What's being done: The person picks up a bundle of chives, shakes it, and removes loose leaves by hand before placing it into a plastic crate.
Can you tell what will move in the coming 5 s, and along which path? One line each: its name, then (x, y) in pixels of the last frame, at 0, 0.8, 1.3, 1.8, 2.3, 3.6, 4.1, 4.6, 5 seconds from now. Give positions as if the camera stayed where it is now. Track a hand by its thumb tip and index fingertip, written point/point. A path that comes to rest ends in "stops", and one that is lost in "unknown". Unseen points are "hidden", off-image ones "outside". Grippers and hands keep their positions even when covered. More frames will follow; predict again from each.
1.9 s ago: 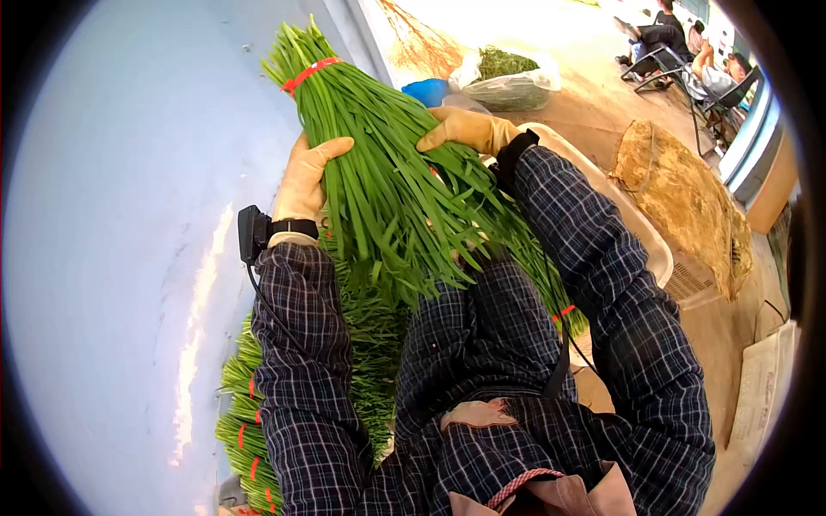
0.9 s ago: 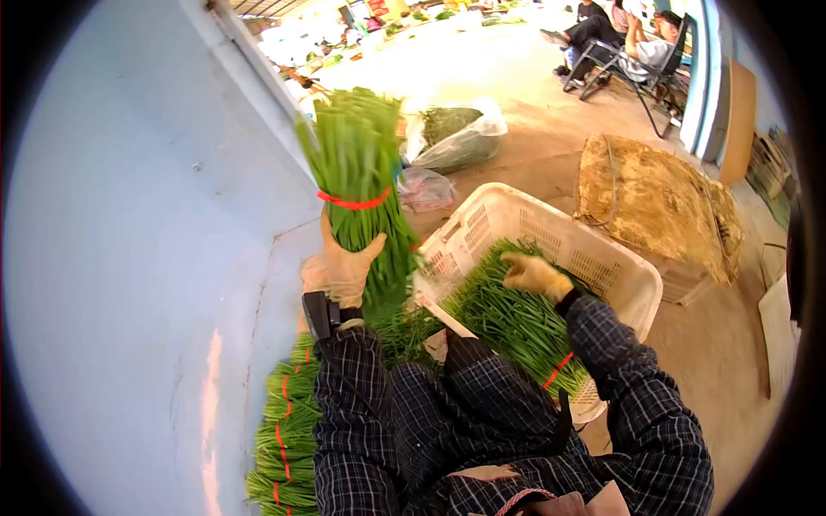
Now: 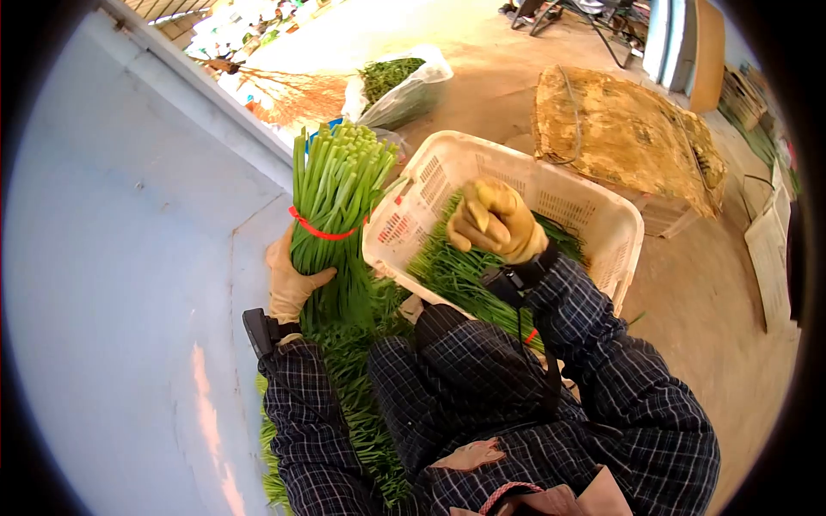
chive bundle with red band: (336, 245) (365, 244) (497, 199) (521, 224) (502, 218) stops
chive bundle with red band: hidden hidden (319, 278) (319, 278) (319, 278) (319, 278) (321, 277) (279, 238) (240, 286)
left hand: (329, 267)/(299, 218) (363, 255)/(382, 206) (507, 203)/(531, 183) (417, 246)/(420, 216) (354, 302)/(344, 277) (294, 380)/(278, 379) (299, 381)/(283, 382) (292, 376)/(279, 377) (189, 330)/(197, 306)
right hand: (484, 182)/(487, 222) (446, 267)/(390, 185) (550, 233)/(542, 195) (555, 258)/(558, 224) (548, 267)/(551, 237) (306, 284)/(289, 265) (307, 295)/(290, 275) (262, 249)/(257, 227) (202, 274)/(199, 267)

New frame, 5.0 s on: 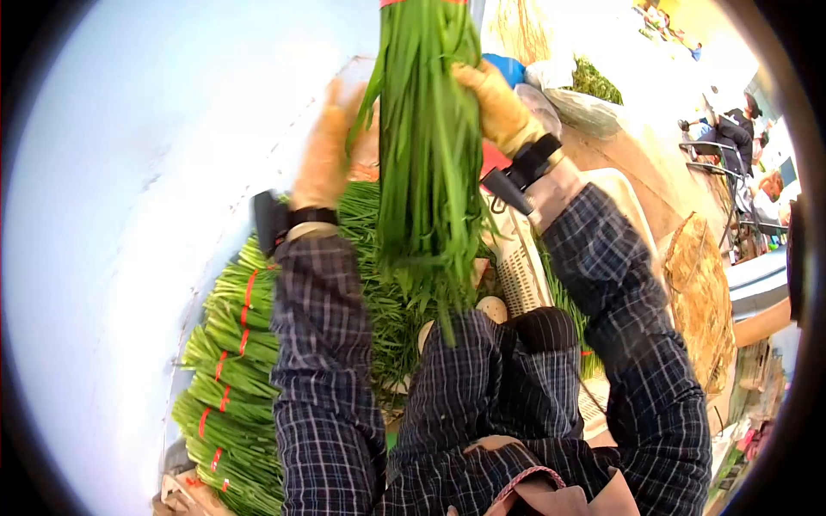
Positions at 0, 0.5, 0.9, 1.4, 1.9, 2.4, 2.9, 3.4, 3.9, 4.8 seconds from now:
chive bundle with red band: (426, 123) (342, 219) (393, 299) (379, 261) (246, 183) (263, 161) (283, 160) (185, 180) (190, 188) (225, 210)
left hand: (332, 104)/(345, 84) (375, 302)/(349, 187) (415, 361)/(398, 278) (340, 165)/(336, 124) (99, 123)/(138, 86) (111, 110)/(141, 83) (116, 155)/(164, 105) (92, 248)/(113, 206) (74, 269)/(93, 216) (102, 241)/(121, 250)
right hand: (452, 67)/(431, 52) (496, 235)/(473, 115) (523, 258)/(527, 233) (499, 393)/(437, 342) (613, 323)/(585, 307) (571, 339)/(556, 342) (571, 309)/(564, 273) (646, 301)/(645, 297) (620, 373)/(627, 259) (532, 323)/(528, 278)

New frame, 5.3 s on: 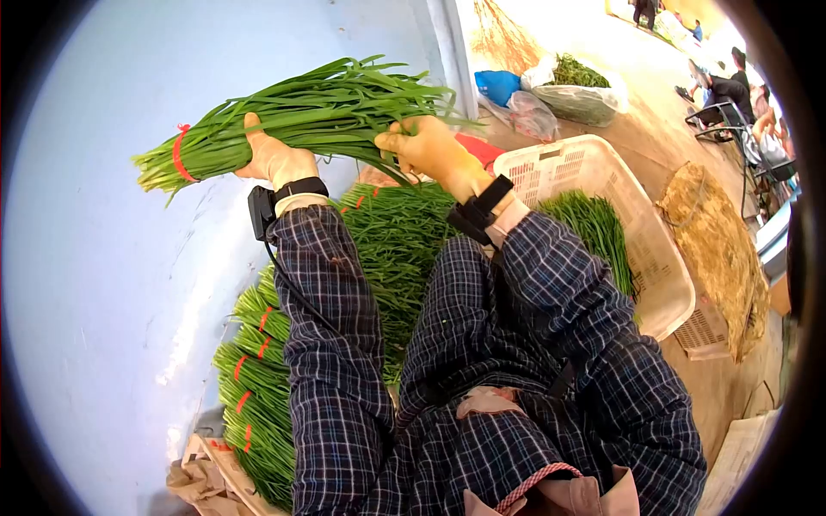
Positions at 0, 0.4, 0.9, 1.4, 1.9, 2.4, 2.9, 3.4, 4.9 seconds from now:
chive bundle with red band: (290, 125) (295, 125) (290, 135) (299, 140) (339, 148) (318, 185) (315, 195) (317, 168) (310, 146)
left hand: (248, 111)/(234, 128) (294, 140)/(259, 125) (242, 133)/(235, 157) (261, 144)/(250, 142) (304, 170)/(307, 150) (292, 166)/(299, 146) (287, 170)/(291, 151) (285, 160)/(283, 146) (258, 153)/(267, 138)
right hand: (373, 139)/(384, 150) (415, 180)/(414, 195) (364, 143)/(381, 147) (393, 131)/(397, 51) (422, 112)/(420, 89) (465, 244)/(440, 224) (433, 190)/(435, 175) (436, 194)/(437, 162) (489, 186)/(471, 180)

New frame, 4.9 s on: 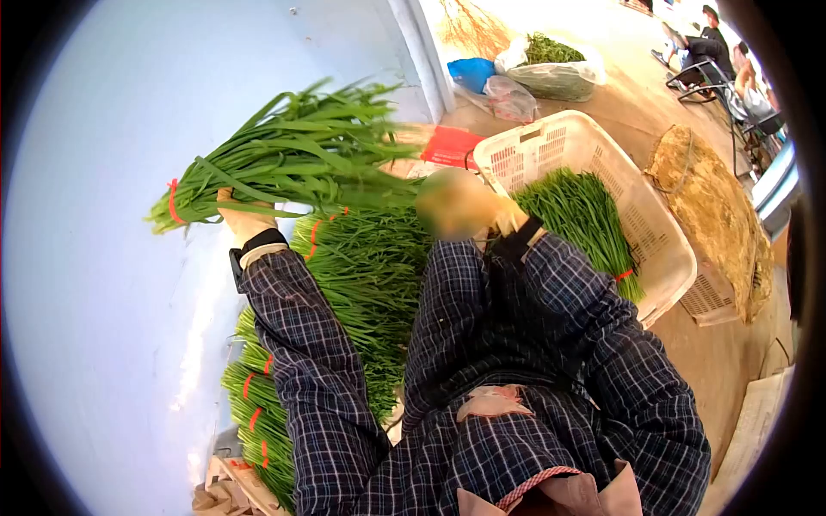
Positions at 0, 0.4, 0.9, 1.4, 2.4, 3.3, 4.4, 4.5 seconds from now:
chive bundle with red band: (277, 161) (307, 140) (406, 142) (369, 147) (327, 128) (343, 129) (292, 160) (283, 161)
left hand: (227, 176)/(234, 159) (290, 128)/(258, 129) (285, 122)/(331, 98) (300, 114)/(313, 107) (309, 123)/(256, 123) (346, 131)/(274, 121) (306, 175)/(235, 142) (287, 172)/(236, 136)
right hand: (461, 176)/(443, 172) (361, 159)/(364, 71) (426, 116)/(412, 105) (511, 187)/(497, 180) (409, 139)/(426, 120) (362, 121)/(376, 103) (408, 79)/(414, 90) (384, 149)/(383, 107)

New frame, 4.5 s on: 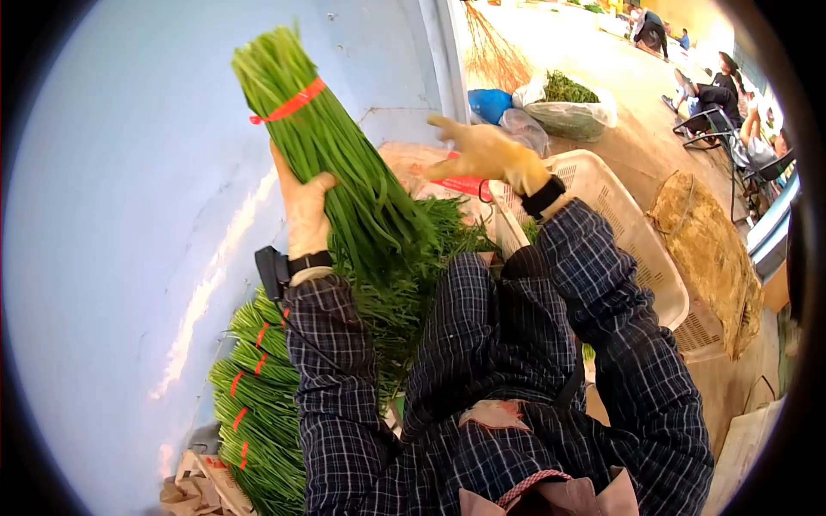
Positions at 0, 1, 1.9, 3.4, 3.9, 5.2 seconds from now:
chive bundle with red band: (329, 161) (330, 176) (313, 149) (638, 177) (631, 261) (606, 257)
left hand: (332, 173)/(283, 128) (304, 156)/(288, 155) (306, 129)/(264, 134) (600, 165)/(623, 139) (632, 259)/(651, 271) (599, 251)/(607, 251)
right hand: (429, 167)/(431, 127) (491, 195)/(490, 202) (446, 172)/(447, 176) (620, 292)/(640, 286) (605, 305)/(617, 309) (613, 286)/(623, 264)

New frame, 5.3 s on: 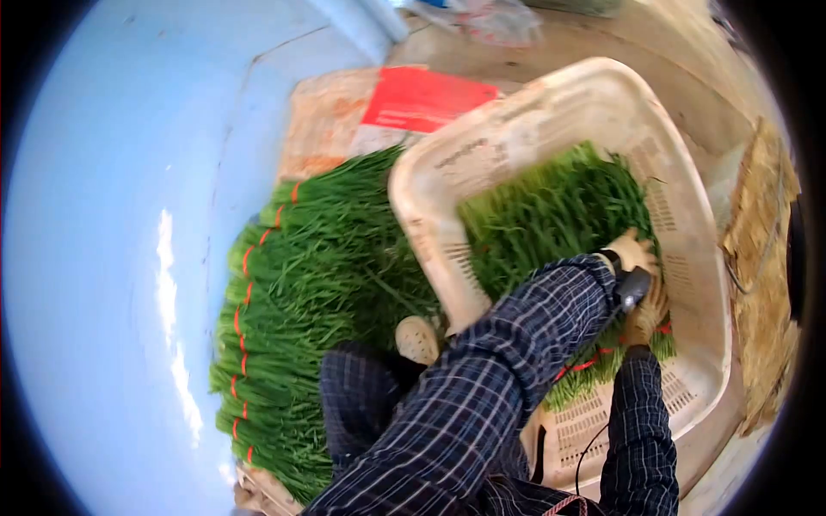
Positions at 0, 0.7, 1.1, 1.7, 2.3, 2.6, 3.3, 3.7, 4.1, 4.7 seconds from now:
chive bundle with red band: (338, 181) (338, 181) (333, 187) (330, 170) (150, 292) (170, 337) (162, 363) (164, 369) (162, 349) (148, 336)
left hand: (639, 276)/(654, 269) (267, 305)/(252, 299) (283, 303)/(268, 295) (290, 302)/(274, 296) (154, 310)/(149, 261) (127, 360)/(131, 310) (112, 372)/(107, 339) (115, 378)/(109, 347) (115, 369)/(112, 337) (110, 362)/(108, 338)
right hand: (633, 293)/(653, 271) (323, 189)/(297, 151) (306, 194)/(311, 161) (306, 172)/(309, 149) (76, 299)/(88, 245) (128, 376)/(106, 282) (194, 476)/(204, 386) (279, 420)/(288, 393) (262, 391)/(244, 311) (245, 443)/(270, 397)

